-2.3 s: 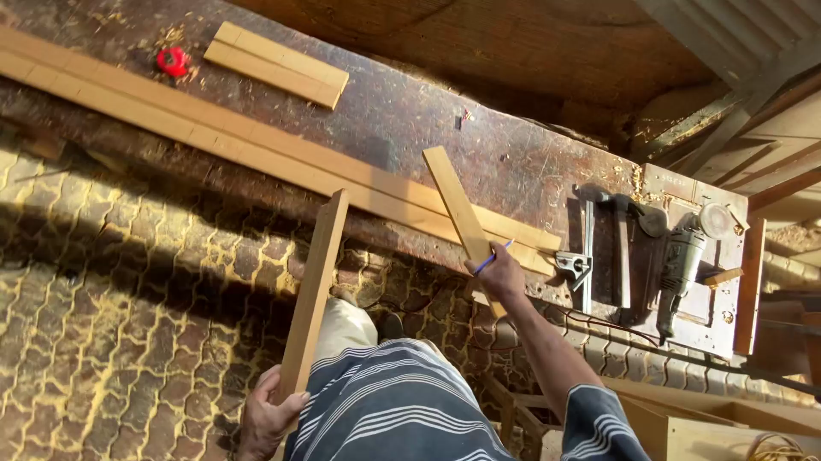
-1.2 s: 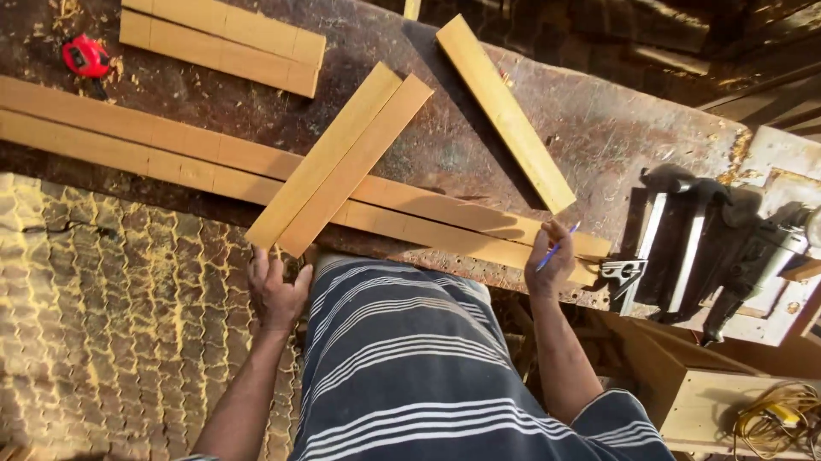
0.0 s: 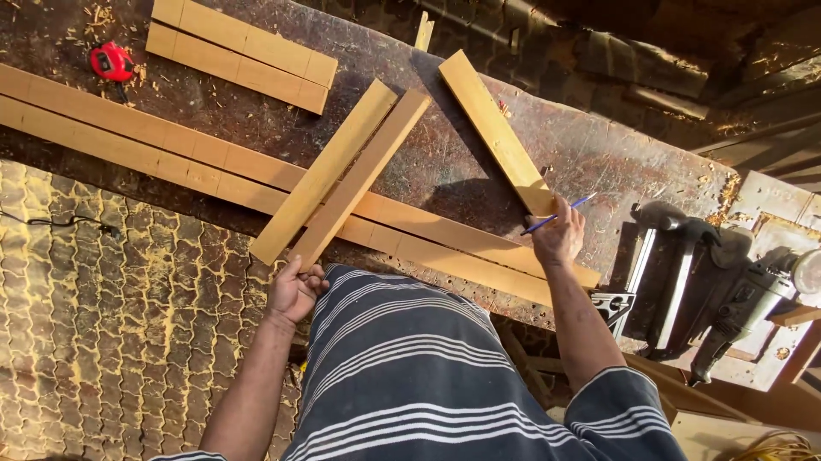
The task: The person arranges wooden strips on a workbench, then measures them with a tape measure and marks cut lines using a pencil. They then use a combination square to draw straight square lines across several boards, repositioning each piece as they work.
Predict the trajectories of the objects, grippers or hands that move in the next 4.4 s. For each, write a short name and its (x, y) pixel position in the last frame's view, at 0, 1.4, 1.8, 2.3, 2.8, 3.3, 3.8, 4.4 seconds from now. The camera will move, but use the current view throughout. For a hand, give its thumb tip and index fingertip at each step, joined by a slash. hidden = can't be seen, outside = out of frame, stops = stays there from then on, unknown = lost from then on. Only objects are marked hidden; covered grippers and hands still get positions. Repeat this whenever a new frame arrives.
yellow wooden strip: (323, 172) (323, 172) (323, 172) (323, 172) (324, 172) (336, 174) (406, 182) (437, 154)
orange-brown wooden strip: (358, 182) (395, 169) (390, 171) (389, 168) (368, 180) (368, 180) (368, 180) (250, 187)
thick pale wooden board: (498, 134) (499, 139) (511, 146) (521, 154) (529, 160) (597, 179) stops
blue pencil: (558, 214) (564, 248) (545, 247) (555, 253) (581, 244) (554, 251) (433, 214) (500, 190)
left hand: (295, 256)/(312, 255) (301, 255)/(316, 252) (313, 260)/(323, 256) (316, 257)/(323, 255) (281, 258)/(258, 255) (313, 255)/(321, 258) (401, 264)/(382, 249) (221, 229)/(220, 218)
right hand: (527, 219)/(557, 195) (540, 239)/(566, 231) (535, 248)/(534, 240) (557, 250)/(544, 245) (553, 244)/(575, 234) (538, 234)/(542, 242) (423, 211)/(421, 193) (490, 189)/(485, 173)

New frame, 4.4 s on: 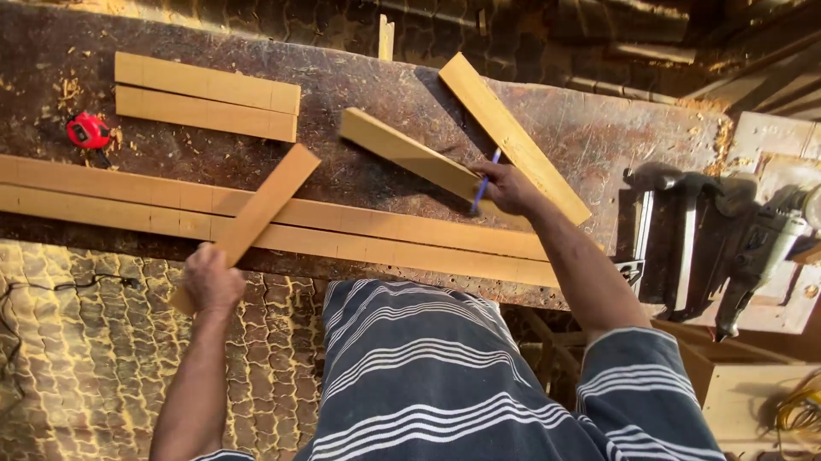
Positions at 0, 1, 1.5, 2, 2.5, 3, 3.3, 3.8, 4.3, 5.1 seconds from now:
yellow wooden strip: (417, 159) (459, 169) stops
orange-brown wooden strip: (246, 227) (253, 209) (280, 220) stops
red tape measure: (89, 131) (89, 131) (135, 105) (172, 113) (432, 193) (463, 194) (459, 194) (393, 194) (379, 153) (368, 145)
blue pencil: (485, 182) (485, 216) (458, 275) (437, 243) (442, 229) (458, 234) (459, 233) (527, 246) (553, 229) (558, 232)
left hand: (230, 270)/(226, 260) (299, 204)/(287, 199) (163, 126)/(141, 113) (154, 112)/(183, 114) (437, 218)/(423, 222) (467, 222)/(439, 220) (464, 223)/(439, 226) (383, 224)/(382, 223) (380, 164)/(355, 176) (373, 155)/(353, 162)
right hand: (475, 183)/(468, 168) (472, 205)/(483, 198) (441, 253)/(439, 251) (421, 224)/(429, 217) (423, 224)/(428, 218) (441, 230)/(442, 226) (443, 230)/(443, 226) (506, 239)/(512, 233) (543, 216)/(546, 216) (548, 218)/(554, 216)

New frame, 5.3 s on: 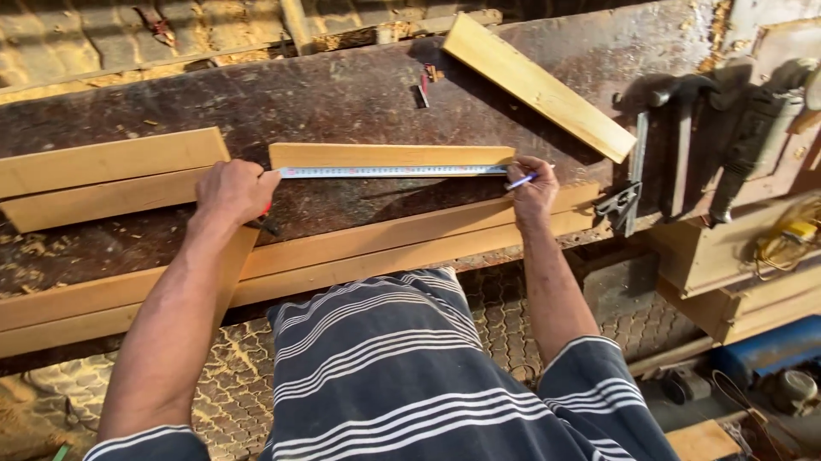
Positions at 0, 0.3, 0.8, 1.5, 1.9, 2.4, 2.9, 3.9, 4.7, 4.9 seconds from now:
blue pencil: (527, 179) (527, 175) (520, 175) (531, 182) (553, 189) (530, 176) (524, 172) (528, 176) stops
right hand: (511, 166)/(518, 160) (507, 163)/(515, 160) (504, 163)/(508, 161) (523, 162)/(518, 164) (538, 172)/(518, 172) (501, 170)/(499, 166) stops

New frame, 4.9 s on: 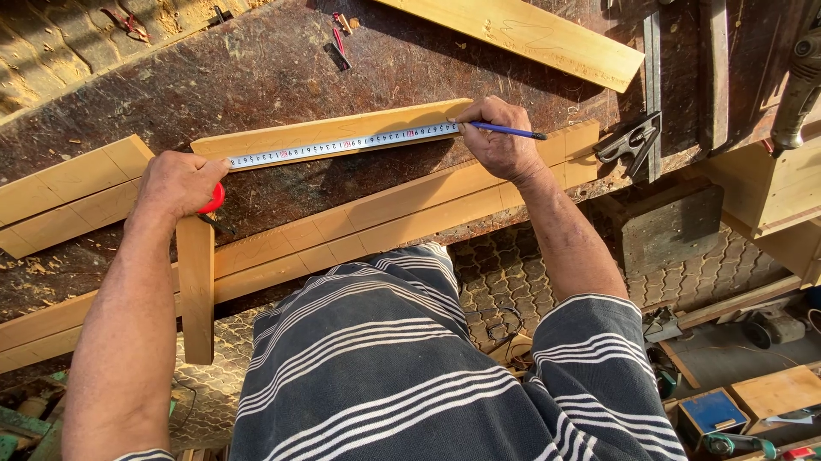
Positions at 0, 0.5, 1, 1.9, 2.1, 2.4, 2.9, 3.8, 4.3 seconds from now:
yellow wooden strip: (332, 132) (332, 132) (337, 137) (397, 124) stops
red tape measure: (212, 197) (218, 202) (153, 280) (180, 218) (182, 216) stops
blue pencil: (500, 129) (526, 114) (344, 150) (277, 199) (284, 200) (279, 199) (273, 198) stops
left hand: (226, 167)/(216, 181) (231, 166)/(218, 190) (177, 249)/(175, 264) (202, 185)/(186, 208) (204, 182)/(186, 207) (202, 183)/(190, 205) stops
right hand: (462, 123)/(466, 120) (484, 108)/(481, 107) (332, 158)/(319, 125) (254, 181)/(247, 175) (261, 183)/(254, 176) (255, 181)/(248, 174) stops

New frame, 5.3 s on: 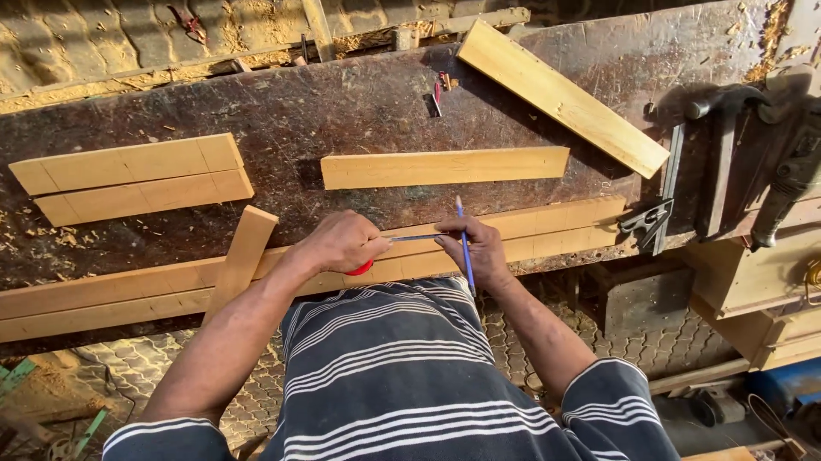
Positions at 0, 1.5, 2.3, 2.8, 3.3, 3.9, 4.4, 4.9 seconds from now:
red tape measure: (358, 264) (335, 232) (330, 222) (330, 222) (331, 223) (327, 220) stops
blue pencil: (466, 248) (560, 187) (565, 185) (564, 186) (567, 189) (585, 205) (584, 202) (553, 197)
left hand: (389, 245)/(361, 256) (356, 206)/(333, 224) (342, 195)/(330, 214) (340, 196)/(331, 219) (341, 195)/(328, 219) (342, 194)/(328, 209) (339, 195)/(325, 209) (340, 194)/(324, 214)
right hand: (438, 240)/(442, 228) (549, 169)/(560, 165) (554, 167)/(564, 161) (553, 168)/(563, 163) (557, 171)/(564, 166) (577, 177)/(577, 174) (577, 175)/(572, 167) (514, 179)/(514, 179)

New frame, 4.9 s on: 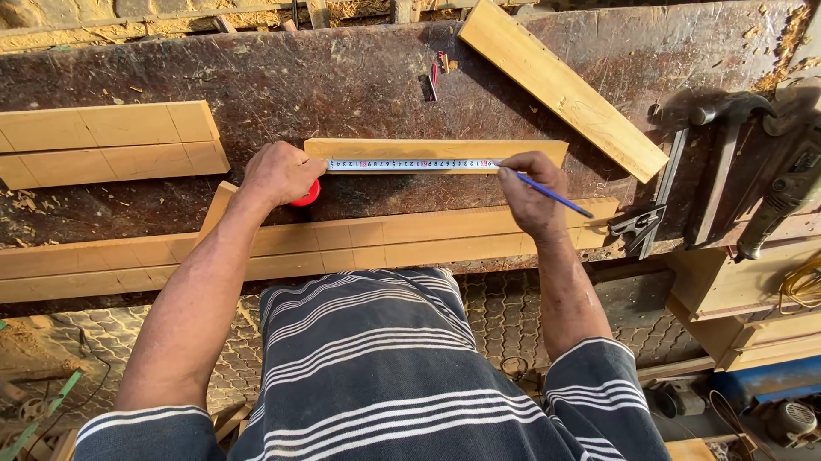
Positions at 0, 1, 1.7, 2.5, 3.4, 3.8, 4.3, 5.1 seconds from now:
red tape measure: (305, 191) (302, 191) (303, 190) (284, 216) (317, 193) (328, 187) stops
blue pencil: (544, 191) (485, 178) (484, 178) (570, 188) (471, 184) (478, 181) stops
left hand: (324, 166)/(306, 185) (322, 166)/(305, 186) (322, 165)/(305, 183) (304, 192)/(288, 203) (352, 175)/(331, 189) (366, 167)/(343, 183) stops
right hand: (505, 167)/(506, 168) (453, 169)/(452, 165) (452, 169)/(452, 165) (552, 144)/(545, 137) (455, 171)/(463, 155) (466, 170)/(471, 156) stops

